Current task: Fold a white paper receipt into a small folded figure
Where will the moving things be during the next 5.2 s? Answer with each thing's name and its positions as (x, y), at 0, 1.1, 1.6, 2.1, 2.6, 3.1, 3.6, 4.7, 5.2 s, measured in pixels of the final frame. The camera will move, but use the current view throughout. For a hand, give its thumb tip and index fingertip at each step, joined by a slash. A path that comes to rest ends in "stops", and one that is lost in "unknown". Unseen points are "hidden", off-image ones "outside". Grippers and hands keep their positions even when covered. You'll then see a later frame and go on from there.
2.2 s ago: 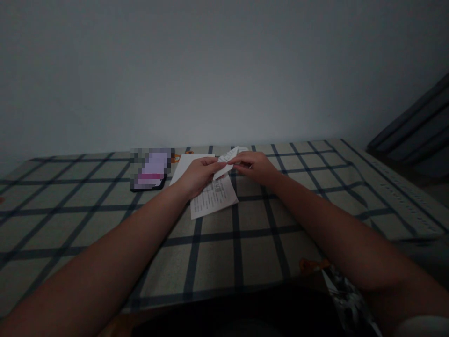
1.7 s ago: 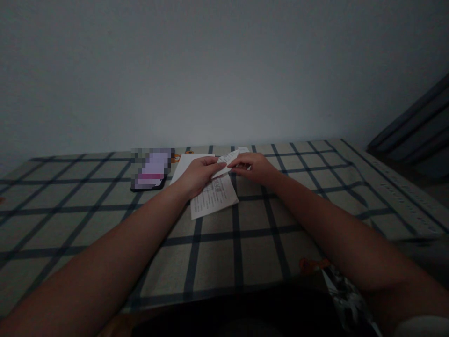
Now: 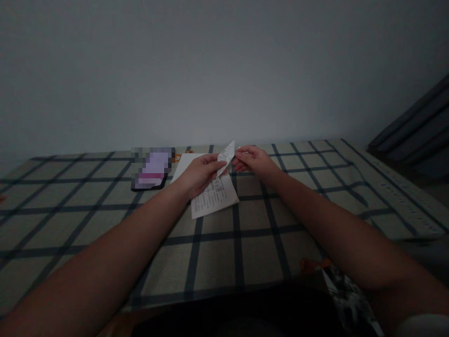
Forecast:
left hand: (227, 164)/(229, 162) (230, 166)/(228, 173) (230, 167)/(233, 170) (231, 168)/(230, 173) (231, 168)/(232, 172) (231, 170)/(230, 173) (231, 170)/(230, 176) (231, 174)/(231, 178) (231, 175)/(231, 178)
right hand: (235, 155)/(235, 156) (232, 163)/(234, 168) (233, 160)/(238, 165) stops

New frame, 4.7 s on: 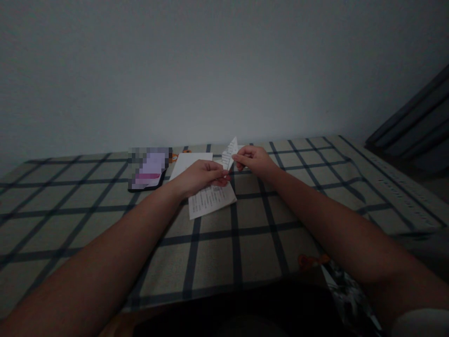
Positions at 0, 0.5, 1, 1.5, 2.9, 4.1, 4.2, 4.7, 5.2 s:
small folded white printed paper: (229, 154) (230, 155) (232, 153) (231, 153) (224, 163) (221, 165) (220, 164) (226, 164) (224, 163)
left hand: (228, 173)/(229, 177) (229, 174)/(229, 177) (229, 170)/(228, 175) (227, 171)/(227, 176) (227, 166)/(222, 172) (223, 158)/(220, 164) (221, 157)/(219, 165) (224, 158)/(221, 167) (225, 162)/(226, 163)
right hand: (232, 157)/(238, 163) (233, 156)/(238, 163) (234, 154)/(240, 162) (233, 155)/(240, 163) (229, 161)/(234, 174) (229, 166)/(233, 171) (230, 165)/(235, 170) (224, 175)/(227, 166) (225, 175)/(228, 169)

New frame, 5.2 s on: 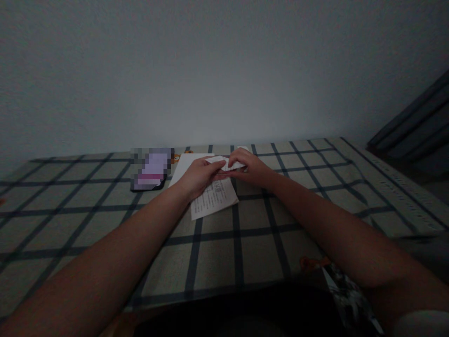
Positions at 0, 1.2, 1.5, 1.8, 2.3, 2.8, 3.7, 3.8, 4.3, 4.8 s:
left hand: (227, 163)/(228, 164) (228, 167)/(230, 156) (230, 166)/(228, 155) (228, 164)/(226, 152) (227, 163)/(226, 154) (226, 161)/(227, 159) (230, 168)/(229, 170) (229, 166)/(229, 168) (230, 168)/(227, 168) (230, 167)/(225, 169)
right hand: (227, 176)/(230, 170) (231, 167)/(229, 168) (231, 164)/(233, 161) (232, 161)/(233, 161) (232, 161)/(234, 162) (232, 166)/(235, 165) (233, 164)/(231, 148) (233, 161)/(230, 155) (233, 162)/(231, 167) (233, 161)/(232, 166)

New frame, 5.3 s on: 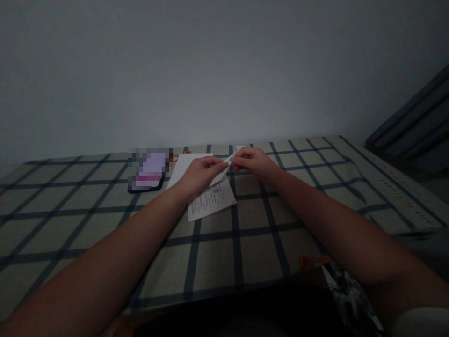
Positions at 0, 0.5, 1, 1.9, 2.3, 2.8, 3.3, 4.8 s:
right hand: (231, 161)/(234, 163) (231, 160)/(232, 164) (232, 158)/(235, 165) (229, 166)/(231, 170) (230, 168)/(231, 171) (229, 171)/(228, 174) (228, 171)/(231, 174) (227, 175)/(231, 178)

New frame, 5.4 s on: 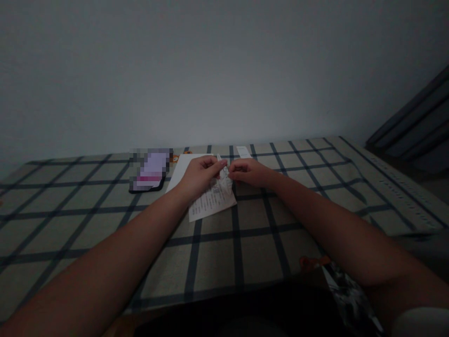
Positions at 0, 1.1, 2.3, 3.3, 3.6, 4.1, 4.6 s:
small folded white printed paper: (224, 174) (228, 166) stops
left hand: (228, 162)/(220, 172) (230, 166)/(226, 167) (228, 164)/(224, 158) (227, 165)/(226, 160) (230, 167)/(228, 165) (231, 170)/(225, 167) (229, 167)/(226, 162)
right hand: (229, 177)/(232, 179) (231, 167)/(236, 171) (232, 165)/(233, 169) (232, 164)/(236, 169) (231, 165)/(234, 170) (231, 166)/(232, 170) (232, 168)/(232, 165)

